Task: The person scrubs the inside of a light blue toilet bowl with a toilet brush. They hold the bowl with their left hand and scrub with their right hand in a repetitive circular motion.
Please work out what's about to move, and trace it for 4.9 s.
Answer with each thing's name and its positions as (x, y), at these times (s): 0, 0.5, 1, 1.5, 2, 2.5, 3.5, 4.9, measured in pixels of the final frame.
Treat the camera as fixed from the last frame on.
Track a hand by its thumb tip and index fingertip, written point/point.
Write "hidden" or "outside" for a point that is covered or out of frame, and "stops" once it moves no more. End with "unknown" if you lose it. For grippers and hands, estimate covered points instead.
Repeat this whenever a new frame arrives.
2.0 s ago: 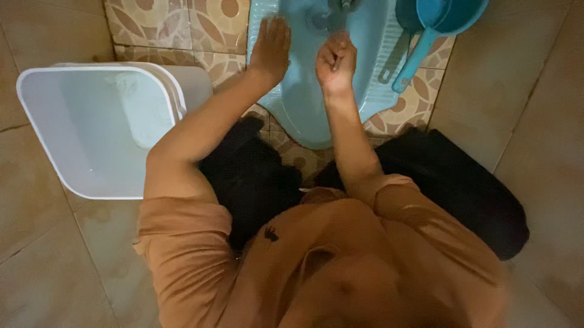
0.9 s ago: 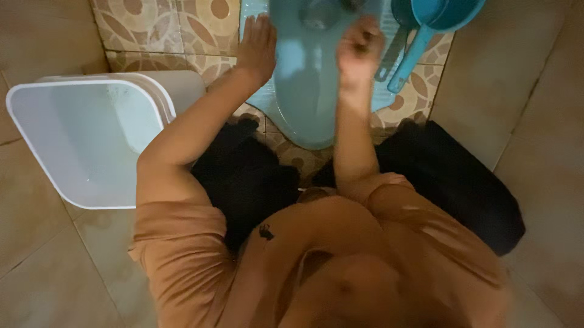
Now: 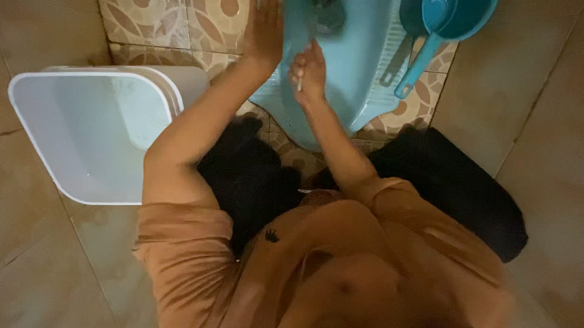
toilet brush with pink and dark bristles: (314, 26) (315, 55) (326, 46) (325, 48) (319, 49) (315, 48) (322, 33) outside
left hand: (273, 30)/outside (281, 36)/(284, 9) (280, 52)/(286, 24) (282, 54)/(285, 27) (283, 55)/(289, 29) (276, 61)/(286, 32) (281, 62)/(287, 36) (283, 62)/(291, 37)
right hand: (309, 53)/(308, 44) (324, 90)/(321, 71) (355, 92)/(347, 63) (346, 92)/(351, 74) (347, 89)/(338, 69) (345, 92)/(335, 69) (344, 80)/(332, 43) (376, 26)/(370, 13)

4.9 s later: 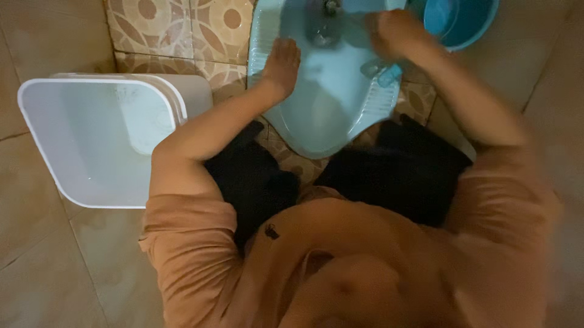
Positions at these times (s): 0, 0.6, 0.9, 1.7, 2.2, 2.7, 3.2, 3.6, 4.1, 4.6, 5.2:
toilet brush with pink and dark bristles: (347, 12) (351, 31) (371, 24) (344, 42) (347, 46) (347, 44) (344, 56) (335, 91) (329, 100) (324, 114) (323, 103)
left hand: (289, 69)/(297, 47) (294, 69)/(301, 47) (293, 73)/(299, 50) (296, 73)/(298, 49) (296, 74)/(299, 47) (298, 76)/(300, 48) (293, 70)/(300, 45) (295, 71)/(298, 49) (292, 76)/(298, 52) (291, 72)/(297, 49) (295, 79)/(295, 49)
right hand: (378, 38)/(372, 26) (382, 44)/(381, 38) (388, 41)/(387, 33) (367, 65)/(370, 66) (374, 69)/(372, 64) (364, 78)/(363, 74) (358, 96)/(354, 79) (349, 122)/(351, 115) (345, 121)/(345, 118) (341, 134)/(343, 125) (341, 125)/(339, 112)

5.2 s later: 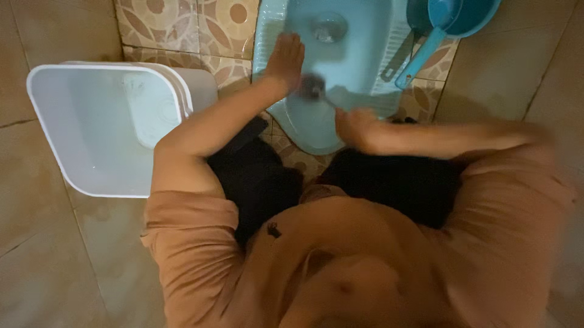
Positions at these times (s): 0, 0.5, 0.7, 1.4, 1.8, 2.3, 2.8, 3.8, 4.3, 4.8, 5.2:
toilet brush with pink and dark bristles: (327, 100) (325, 88) (330, 45) (324, 75) (325, 50) (339, 30) (345, 22) (358, 10) (357, 44) (353, 65) (346, 58)
right hand: (345, 122)/(343, 109) (349, 110)/(342, 99) (351, 86)/(343, 67) (348, 99)/(351, 92) (353, 87)/(342, 60) (354, 48)/(360, 48) (362, 47)/(362, 38) (385, 30)/(384, 21) (378, 72)/(374, 68) (365, 103)/(365, 97) (362, 94)/(365, 91)

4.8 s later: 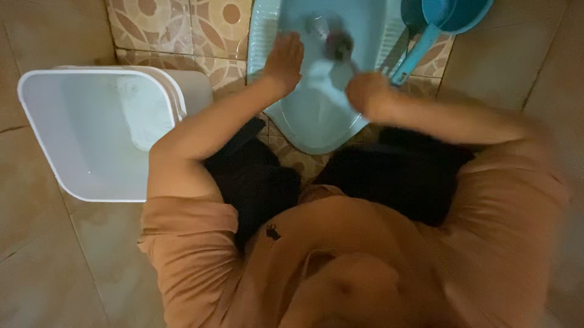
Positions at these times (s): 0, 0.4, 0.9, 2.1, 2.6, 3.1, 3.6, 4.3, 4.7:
toilet brush with pink and dark bristles: (350, 64) (343, 57) (338, 52) (322, 77) (327, 48) (331, 44) (334, 28) (346, 6) (344, 15)
left hand: (302, 75)/(301, 42) (300, 79)/(299, 46) (296, 84)/(297, 55) (295, 75)/(296, 42) (294, 76)/(292, 44) (296, 75)/(295, 43) (296, 77)/(293, 45) (298, 79)/(296, 47) (300, 79)/(299, 47)
right hand: (363, 102)/(364, 96) (360, 93)/(363, 89) (349, 98)/(350, 91) (337, 102)/(341, 102) (347, 87)/(343, 74) (349, 71)/(347, 56) (344, 42)/(345, 38) (385, 25)/(386, 18) (372, 22)/(371, 19)

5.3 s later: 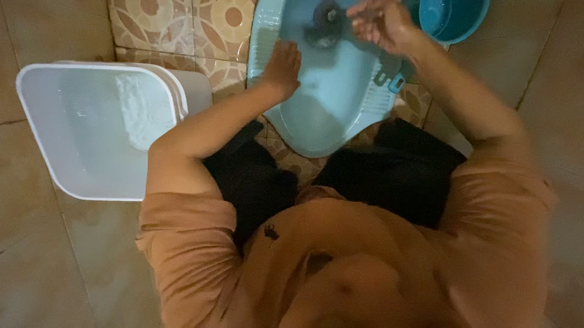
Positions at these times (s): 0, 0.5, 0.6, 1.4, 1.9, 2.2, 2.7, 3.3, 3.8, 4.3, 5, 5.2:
toilet brush with pink and dark bristles: (346, 15) (346, 25) (339, 29) (360, 20) (352, 41) (343, 50) (345, 52) (349, 57) (344, 72) (335, 88) (320, 115) (332, 75)
right hand: (376, 1)/(358, 16) (342, 46)/(341, 40) (341, 51)/(340, 46) (358, 15)/(364, 16) (357, 73)/(360, 71) (333, 93)/(336, 92) (334, 98)/(340, 98) (334, 111)/(337, 108) (337, 123)/(336, 117) (332, 133)/(333, 128) (323, 148)/(323, 140) (330, 117)/(330, 109)

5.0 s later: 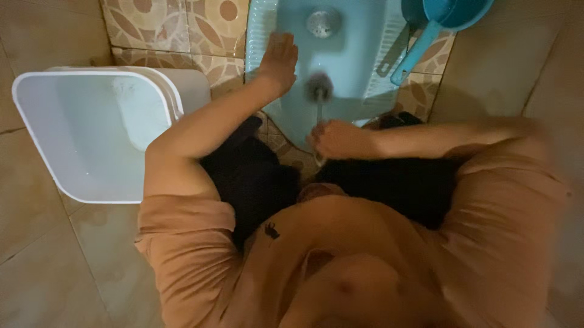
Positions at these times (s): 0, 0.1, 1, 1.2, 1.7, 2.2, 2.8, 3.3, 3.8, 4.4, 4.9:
toilet brush with pink and dark bristles: (319, 111) (331, 69) (320, 96) (334, 48) (320, 41) (331, 16) (333, 6) (346, 7) (355, 19) (328, 35) (330, 33)
right hand: (323, 145)/(323, 136) (330, 112)/(330, 105) (326, 133)/(323, 124) (334, 93)/(336, 85) (320, 65)/(321, 61) (340, 9)/(339, 19) (345, 15)/(346, 15) (342, 29)/(341, 18) (355, 48)/(356, 38) (330, 73)/(333, 71) (343, 62)/(342, 55)

